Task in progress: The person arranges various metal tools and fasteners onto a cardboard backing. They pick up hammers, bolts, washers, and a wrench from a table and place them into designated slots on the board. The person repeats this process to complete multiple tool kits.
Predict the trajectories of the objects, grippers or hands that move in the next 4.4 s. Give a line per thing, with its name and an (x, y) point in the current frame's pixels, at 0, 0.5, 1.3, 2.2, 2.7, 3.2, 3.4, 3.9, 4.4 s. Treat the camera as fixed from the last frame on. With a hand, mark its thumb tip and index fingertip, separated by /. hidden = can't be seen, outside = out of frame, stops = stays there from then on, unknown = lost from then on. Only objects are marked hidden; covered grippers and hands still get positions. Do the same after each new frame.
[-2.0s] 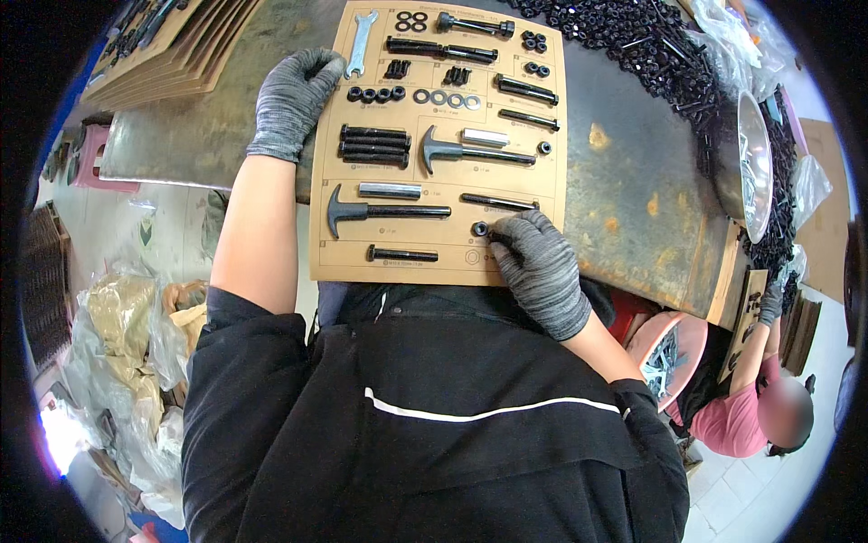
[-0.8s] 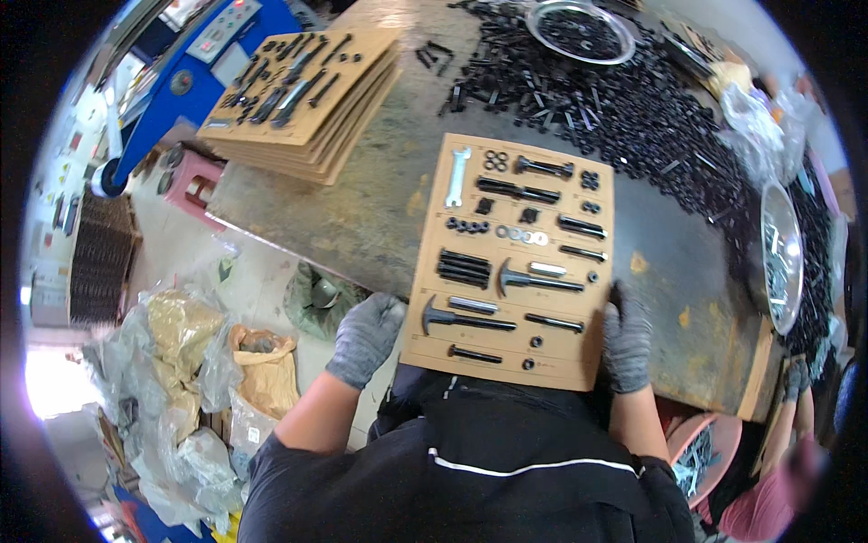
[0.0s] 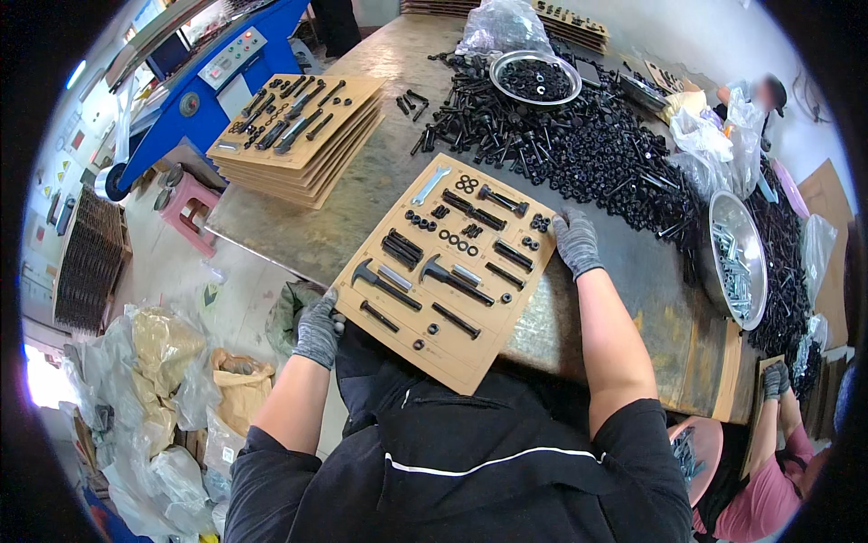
fully filled cardboard kit board: (449, 267) (431, 286) (421, 284) (370, 158) (306, 116) (297, 121) (294, 121) stops
partly filled cardboard kit board: hidden hidden hidden hidden hidden hidden hidden (716, 362) (700, 397)
left hand: (333, 292)/(339, 295) (369, 376)/(379, 379) (388, 357)/(382, 332) (293, 220)/(312, 197) (236, 152)/(241, 147) (238, 151)/(243, 152) (240, 153)/(242, 162) (288, 206)/(294, 197) (573, 354)/(576, 340)
right hand: (556, 217)/(563, 210) (562, 306)/(569, 310) (486, 207)/(487, 203) (488, 94)/(491, 97) (392, 70)/(400, 74) (386, 78)/(386, 80) (379, 76)/(381, 73) (605, 246)/(617, 231) (653, 472)/(659, 462)

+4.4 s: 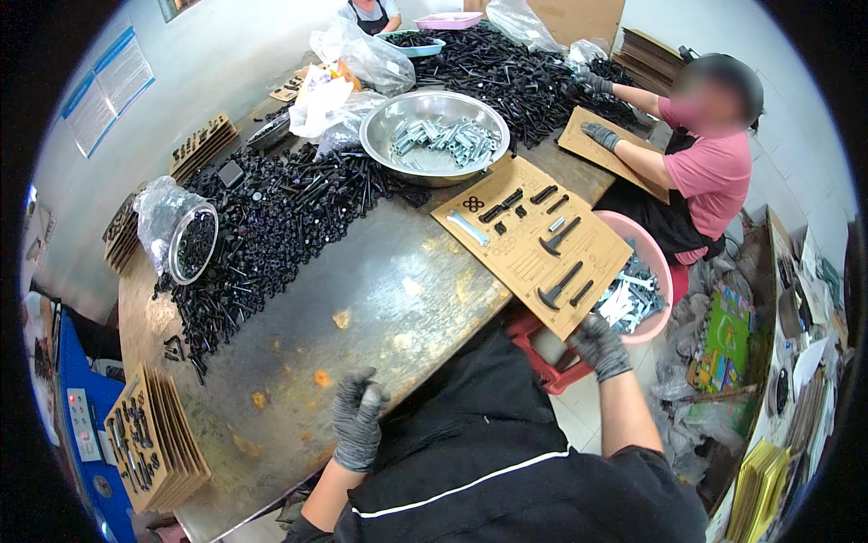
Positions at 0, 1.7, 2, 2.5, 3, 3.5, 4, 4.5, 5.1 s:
partly filled cardboard kit board: (534, 239) (321, 393) (319, 378) stops
black bolt with round knob head: hidden hidden hidden (253, 262) (287, 329) (288, 331) (283, 331) (281, 330) (264, 331)
black bolt with round knob head: hidden hidden hidden hidden hidden (241, 269) (270, 316) stops
left hand: (371, 390)/(368, 375) (308, 465)/(315, 468) (271, 437)/(270, 445) (237, 400)/(237, 408) (237, 398)/(237, 407) (238, 399)/(238, 406) (270, 346)/(258, 335) (274, 344)/(263, 335) (233, 381)/(216, 378)
right hand: (585, 317)/(583, 302) (411, 444)/(418, 440) (320, 309)/(316, 301) (254, 273)/(261, 266) (291, 316)/(289, 310) (262, 261)/(257, 251) (298, 308)/(292, 300) (297, 310)/(289, 300) (222, 237)/(216, 236)

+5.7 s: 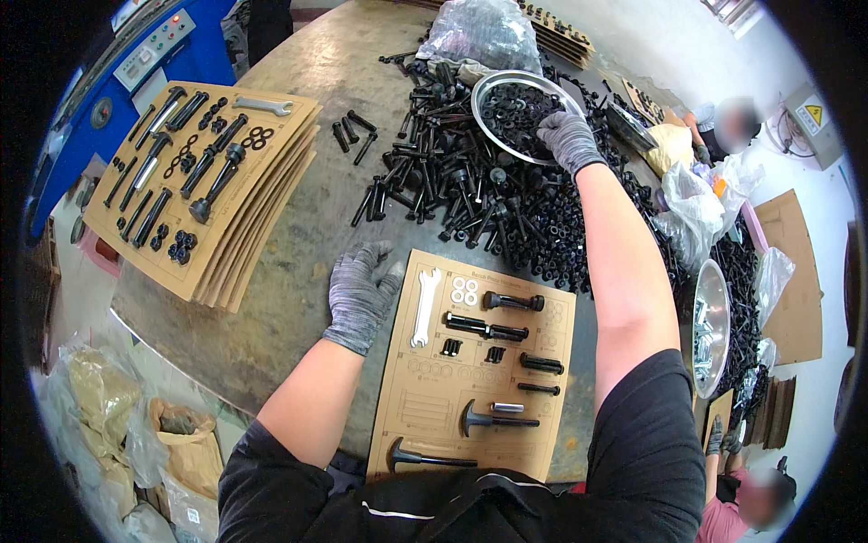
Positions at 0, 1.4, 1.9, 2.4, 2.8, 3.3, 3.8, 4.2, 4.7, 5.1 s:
bunch of black washers: (548, 125) (473, 373) stops
single black washer: hidden hidden hidden (531, 135) (535, 258) (507, 376) stops
pair of long black bolts: hidden hidden hidden hidden hidden hidden (382, 199) (357, 186) (353, 197) (312, 307)
left hand: (394, 270)/(387, 248) (450, 396)/(461, 368) (460, 401)/(471, 370) (463, 394)/(465, 363) (456, 387)/(460, 362) (469, 410)/(488, 369) (398, 226)/(377, 196) (365, 198)/(343, 195) (358, 217)/(337, 211) (323, 315)/(304, 313)
right hand: (540, 135)/(543, 130) (478, 403)/(484, 371) (507, 376)/(510, 348) (525, 137)/(529, 132) (529, 248)/(532, 245) (504, 378)/(507, 368) (587, 365)/(588, 359) (587, 358)/(586, 354) (586, 354)/(585, 351) (589, 347)/(588, 342)

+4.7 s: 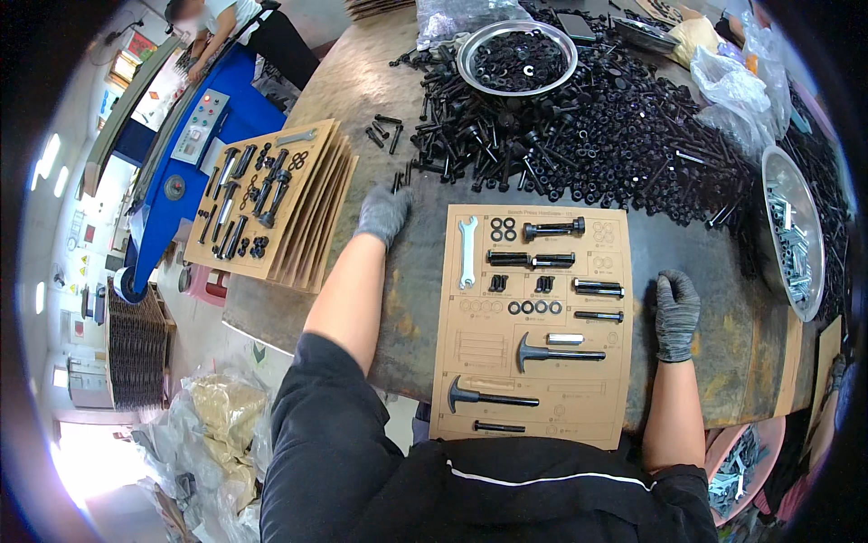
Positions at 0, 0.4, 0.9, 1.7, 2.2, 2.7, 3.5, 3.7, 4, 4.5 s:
pair of long black bolts: (399, 182) (379, 278) (326, 303) (350, 300) (479, 340) (485, 340) (457, 347) stops
pair of long black bolts: hidden hidden (386, 293) (416, 285) (515, 336) (490, 344) (458, 341) stops
left hand: (406, 196)/(391, 197) (388, 281)/(376, 285) (339, 300)/(330, 290) (358, 311)/(351, 309) (469, 354)/(468, 331) (471, 357)/(469, 324) (406, 309)/(398, 288) (406, 303)/(399, 287) (404, 306)/(395, 292) (418, 302)/(410, 291)
right hand: (659, 279)/(659, 276) (653, 267)/(653, 262) (413, 264)/(407, 252) (426, 301)/(420, 286) (525, 353)/(526, 341) (516, 360)/(522, 334) (765, 250)/(769, 240) (773, 271)/(775, 269) (763, 249)/(769, 239) (775, 236)/(777, 229)

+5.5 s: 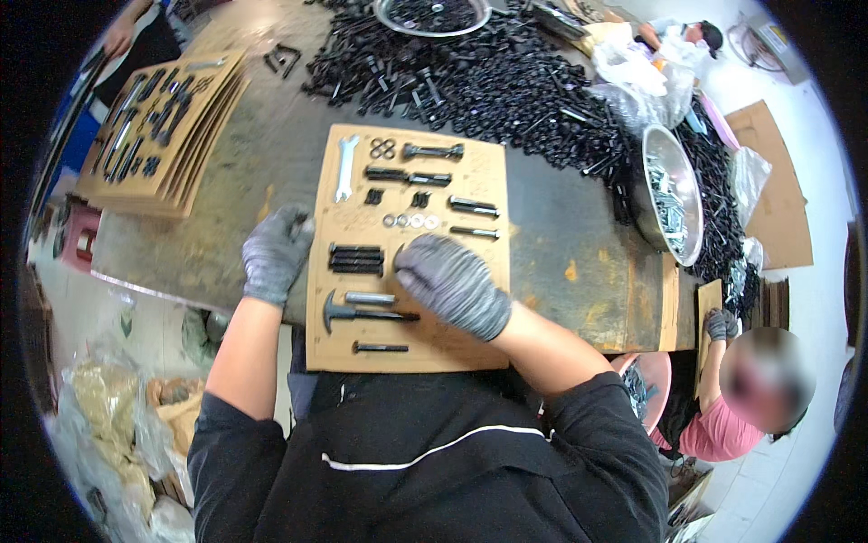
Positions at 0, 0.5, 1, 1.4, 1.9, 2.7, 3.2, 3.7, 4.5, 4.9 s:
long black hex bolt: hidden hidden (604, 170) (552, 263) (455, 305) stops
left hand: (310, 226)/(302, 214) (305, 227)/(296, 220) (307, 223)/(299, 217) (309, 218)/(300, 210) (313, 217)/(303, 209) (328, 226)/(300, 200) (284, 231)/(267, 214) (283, 228)/(273, 218) (504, 214)/(501, 185) (516, 215)/(514, 194)
right hand: (411, 270)/(412, 256) (588, 131)/(592, 121) (600, 174)/(604, 173) (559, 275)/(565, 268) (479, 306)/(478, 295) (497, 280)/(506, 260) (496, 245)/(504, 226) (490, 142)/(503, 129) (548, 214)/(555, 193) (539, 214)/(538, 203)

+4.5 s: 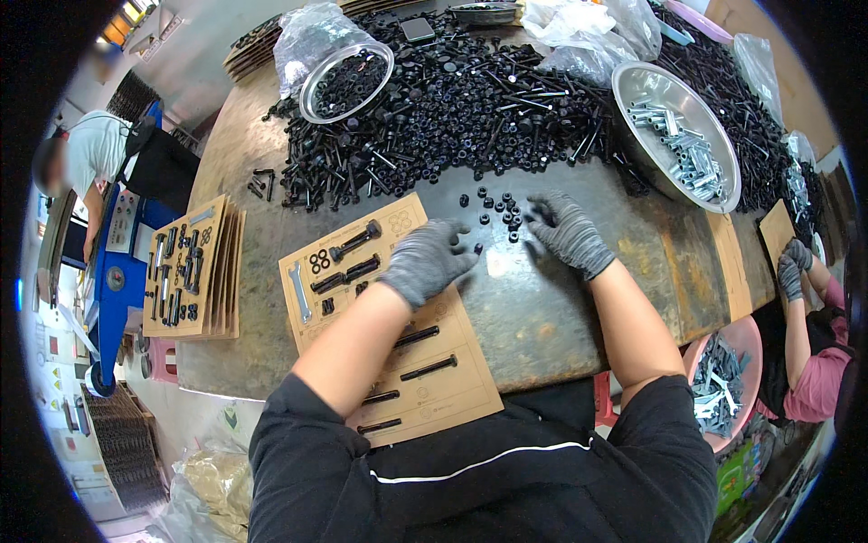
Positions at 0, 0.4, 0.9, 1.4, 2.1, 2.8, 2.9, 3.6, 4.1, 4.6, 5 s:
bunch of four black nuts: hidden (483, 234) (482, 234) (483, 226) (408, 205) (403, 219) stops
small bunch of black nuts: (514, 228) (514, 233) (512, 240) (512, 244) (497, 246) (538, 211) (536, 215) (528, 223) (520, 236) (337, 319) (338, 324)
pair of black nuts: hidden hidden hidden hidden hidden hidden (501, 209) (499, 229) (304, 314) (325, 327) (322, 332)
left hand: (469, 259)/(460, 228) (493, 249)/(485, 227) (486, 248)/(478, 233) (487, 243)/(478, 220) (426, 234)/(416, 215) (475, 237)/(467, 203) (506, 232)/(498, 202) (497, 242)/(490, 228) (311, 320)/(303, 308) (324, 335)/(318, 324) (316, 341)/(302, 324)
right hand: (529, 232)/(531, 204) (521, 235)/(518, 223) (518, 251)/(516, 237) (514, 255)/(515, 238) (491, 257)/(498, 241) (524, 217)/(528, 198) (528, 228)/(533, 202) (526, 218)/(531, 216) (522, 242)/(518, 230) (345, 324)/(341, 315) (371, 300)/(368, 282)

